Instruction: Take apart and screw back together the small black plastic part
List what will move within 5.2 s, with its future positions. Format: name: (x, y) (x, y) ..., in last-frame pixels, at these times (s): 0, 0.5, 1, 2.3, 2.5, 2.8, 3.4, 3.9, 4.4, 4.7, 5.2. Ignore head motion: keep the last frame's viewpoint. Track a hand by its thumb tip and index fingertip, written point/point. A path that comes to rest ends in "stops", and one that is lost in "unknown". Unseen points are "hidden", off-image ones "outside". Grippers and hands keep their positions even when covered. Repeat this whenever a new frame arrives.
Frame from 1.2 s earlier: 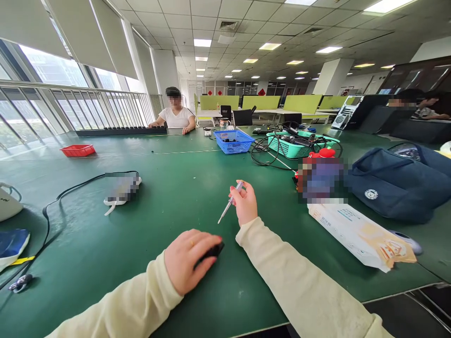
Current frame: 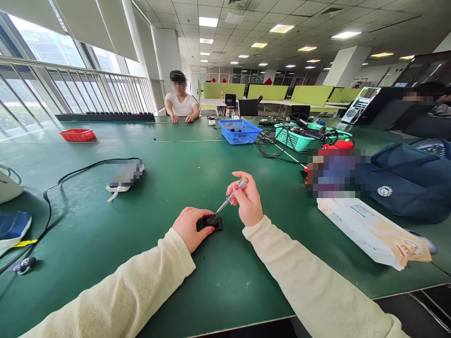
right hand: (234, 185)/(233, 177) (236, 183)/(234, 176) (227, 183)/(233, 168) (230, 181)/(234, 171) (232, 181)/(236, 172) (231, 184)/(234, 173) (224, 186)/(228, 173) (228, 185)/(231, 174) (232, 181)/(238, 172) stops

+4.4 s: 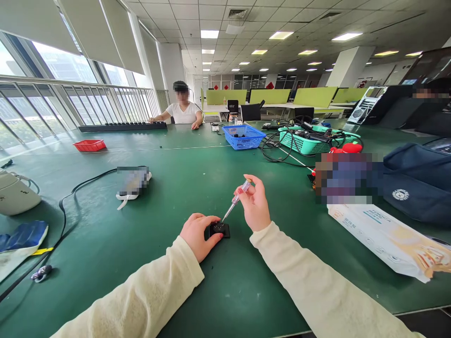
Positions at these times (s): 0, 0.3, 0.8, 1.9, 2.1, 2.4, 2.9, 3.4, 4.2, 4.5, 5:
clear-handled screwdriver: (237, 198) (236, 197) (236, 198) (236, 200) (234, 199) (234, 197) (235, 200) (234, 198) (232, 204) (232, 204) (232, 209)
right hand: (238, 187)/(243, 177) (237, 187)/(241, 178) (238, 189)/(240, 178) (239, 192)/(238, 181) (236, 193)/(235, 181) (234, 188)/(237, 177) (235, 186)/(240, 179) (235, 187)/(239, 179) (234, 193)/(238, 190) stops

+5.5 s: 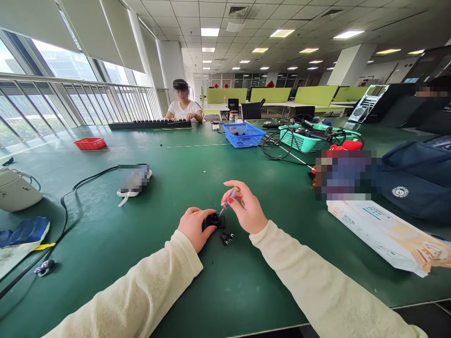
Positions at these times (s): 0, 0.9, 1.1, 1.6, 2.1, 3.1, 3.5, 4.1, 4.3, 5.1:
clear-handled screwdriver: (229, 200) (230, 197) (235, 202) (225, 199) (229, 201) (237, 197) (239, 197) (238, 197) (239, 197) (246, 182)
small black plastic part: (214, 222) (214, 222) (215, 222) (212, 219) (214, 216) (195, 219) (188, 224) (188, 222) (189, 222) (125, 235)
black insert with metal contacts: (227, 238) (227, 238) (227, 238) (227, 238) (227, 238) (227, 238) (227, 238) (224, 230) (222, 231) (151, 226)
left hand: (212, 226)/(215, 212) (212, 226)/(216, 212) (212, 226)/(216, 212) (211, 223)/(217, 212) (210, 219)/(217, 208) (191, 220)/(196, 213) (227, 239)/(225, 214) (218, 229)/(226, 226) (215, 229)/(222, 225) (126, 236)/(133, 230)
right hand: (226, 196)/(224, 185) (230, 192)/(232, 181) (234, 193)/(233, 183) (219, 204)/(217, 192) (225, 199)/(225, 192) (236, 189)/(239, 182) (237, 188)/(239, 181) (236, 188)/(239, 181) (236, 188)/(239, 181) (245, 186)/(247, 185)

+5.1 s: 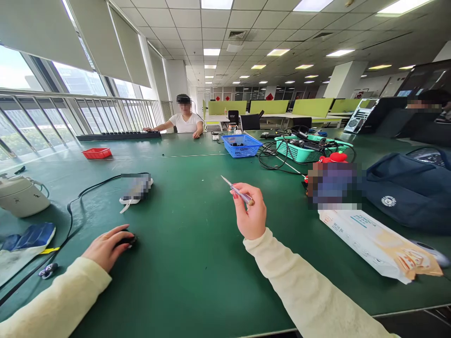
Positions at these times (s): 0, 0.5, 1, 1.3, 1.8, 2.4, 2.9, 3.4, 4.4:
clear-handled screwdriver: (237, 192) (232, 203) (229, 205) stops
small black plastic part: (125, 241) (109, 232) (106, 232) (110, 230) (98, 231) (102, 231) (102, 231) (102, 232) (95, 233)
black insert with metal contacts: (150, 233) (116, 230) (116, 229) hidden hidden hidden hidden hidden hidden
left hand: (126, 242)/(133, 237) (109, 229)/(112, 225) (113, 232)/(110, 216) (114, 225)/(114, 221) (93, 222)/(85, 225) (101, 221)/(91, 226) (102, 222)/(89, 227) (103, 223)/(91, 233) (95, 240)/(84, 243)
right hand: (237, 195)/(239, 194) (231, 199)/(232, 194) (229, 200)/(228, 196) (230, 200)/(230, 196) (229, 200)/(230, 196) (229, 200)/(229, 197) (228, 200)/(228, 198) stops

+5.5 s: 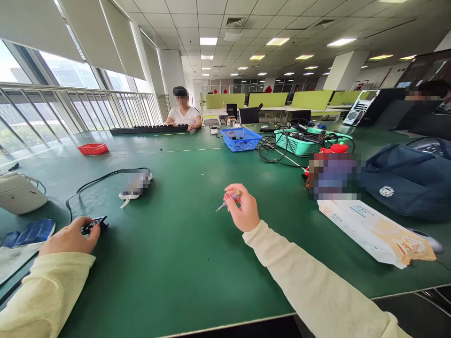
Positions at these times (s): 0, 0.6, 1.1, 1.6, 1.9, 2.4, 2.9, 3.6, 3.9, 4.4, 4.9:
small black plastic part: (95, 225) (99, 229) (105, 218) (183, 267) (212, 235) (215, 223) stops
left hand: (101, 221)/(91, 223) (109, 224)/(95, 220) (107, 221)/(102, 219) (174, 279)/(183, 271) (212, 236)/(209, 234) (215, 227)/(215, 220) (213, 223)/(215, 212) stops
right hand: (227, 194)/(227, 192) (226, 195)/(225, 193) (226, 195)/(226, 193) (226, 195)/(225, 193) (229, 192)/(228, 189) (230, 190)/(230, 186) (238, 182)/(242, 181) (227, 191)/(230, 185) (228, 191)/(230, 185) (220, 192)/(230, 182) (229, 179)/(239, 184)

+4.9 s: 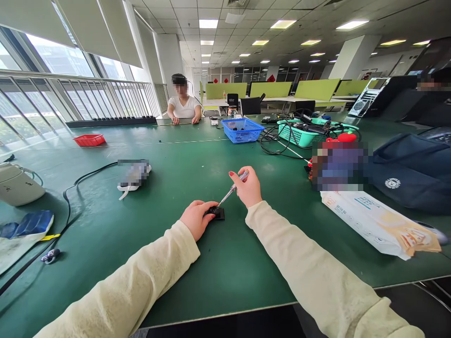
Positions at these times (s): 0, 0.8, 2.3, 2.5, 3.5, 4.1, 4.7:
right hand: (230, 170)/(240, 175) (233, 171)/(238, 175) (234, 178)/(239, 174) (234, 178)/(239, 174) (228, 179)/(234, 174) (235, 175)/(240, 169) (230, 181)/(234, 172)

